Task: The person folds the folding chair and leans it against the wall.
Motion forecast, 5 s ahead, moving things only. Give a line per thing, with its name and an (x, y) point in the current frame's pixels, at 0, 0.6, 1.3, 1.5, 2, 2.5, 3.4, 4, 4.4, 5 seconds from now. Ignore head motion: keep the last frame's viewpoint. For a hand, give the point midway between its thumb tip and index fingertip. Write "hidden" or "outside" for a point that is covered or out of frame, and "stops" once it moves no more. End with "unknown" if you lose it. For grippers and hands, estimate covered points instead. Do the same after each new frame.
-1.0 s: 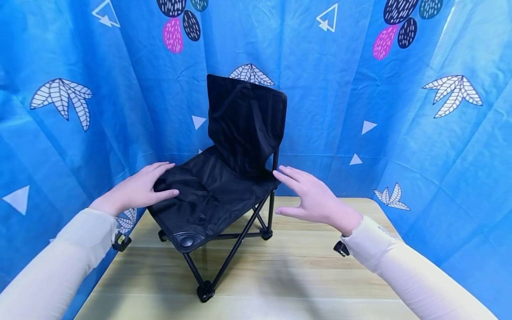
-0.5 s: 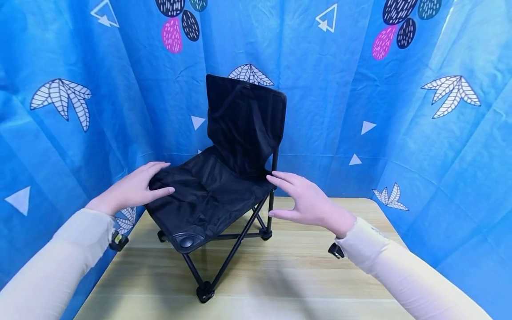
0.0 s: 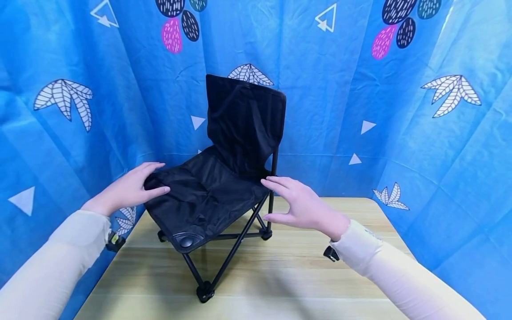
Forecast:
left hand: (162, 177) (154, 176) (148, 173) (147, 173) (145, 173) (143, 173) (142, 178) stops
right hand: (259, 200) (252, 206) (243, 210) (240, 210) (234, 214) (228, 218) (215, 225) (204, 233) (195, 240) (180, 243)

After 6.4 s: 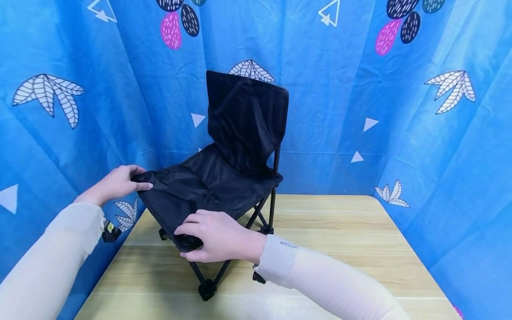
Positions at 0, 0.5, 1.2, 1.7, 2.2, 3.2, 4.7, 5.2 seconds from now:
black folding chair: (230, 175) (232, 176) (239, 176) (247, 175) (250, 175) (256, 173) (264, 171) (266, 170)
left hand: (143, 178) (145, 180) (150, 184) (157, 187) (163, 189) (177, 198) (198, 211) (205, 213)
right hand: (175, 246) (184, 247) (204, 248) (223, 247) (239, 245) (266, 237) (302, 226) (311, 223)

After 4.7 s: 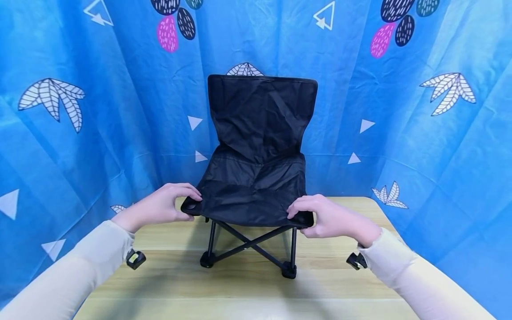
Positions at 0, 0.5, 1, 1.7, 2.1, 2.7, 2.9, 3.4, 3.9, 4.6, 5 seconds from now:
black folding chair: (257, 174) (260, 173) (263, 174) stops
left hand: (194, 211) (201, 213) (208, 216) (212, 217) (210, 217) (208, 217) (208, 217) (209, 216) (211, 215) (213, 212) (214, 210)
right hand: (293, 226) (302, 223) (309, 223) (315, 223) (315, 221) (318, 221) (317, 222) (317, 221) (317, 220) stops

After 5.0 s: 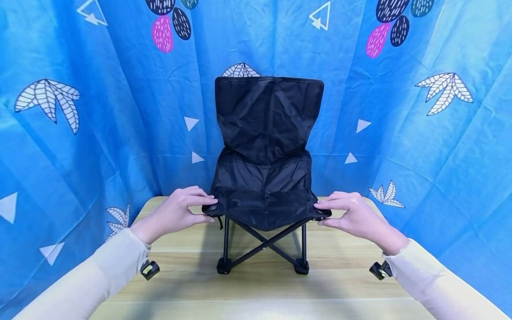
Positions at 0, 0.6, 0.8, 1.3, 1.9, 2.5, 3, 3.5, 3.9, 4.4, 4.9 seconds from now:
left hand: (211, 212) (213, 209) (214, 209) (216, 208) (219, 207) (223, 203) (225, 201) (227, 199) (227, 199) (229, 197) (232, 195)
right hand: (315, 218) (312, 215) (312, 214) (313, 213) (312, 212) (311, 208) (308, 206) (308, 205) (307, 205) (304, 202) (303, 200)

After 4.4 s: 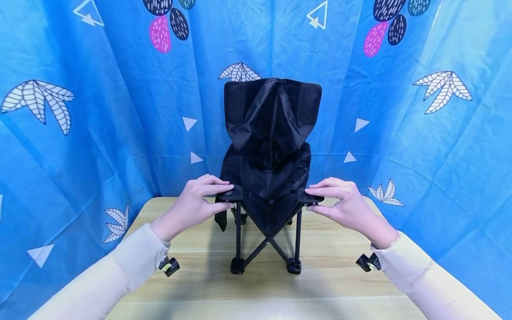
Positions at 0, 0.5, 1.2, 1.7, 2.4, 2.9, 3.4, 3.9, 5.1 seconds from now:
left hand: (229, 197) (232, 195) (235, 191) (237, 191) (241, 189) (247, 188) (253, 188) (257, 188) (258, 188)
right hand: (305, 202) (303, 199) (298, 196) (297, 195) (293, 193) (288, 192) (283, 191) (278, 191) (276, 190)

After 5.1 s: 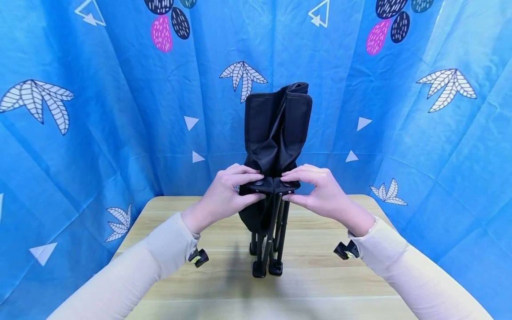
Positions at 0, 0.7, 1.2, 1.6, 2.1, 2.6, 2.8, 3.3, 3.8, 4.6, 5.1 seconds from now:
left hand: (261, 188) (255, 189) (247, 188) (240, 188) (235, 192) (231, 199) (230, 202) (228, 211) (230, 219) (233, 234) (235, 242)
right hand: (280, 190) (280, 189) (288, 186) (295, 185) (298, 187) (299, 193) (299, 196) (297, 203) (295, 210) (295, 222) (293, 230)

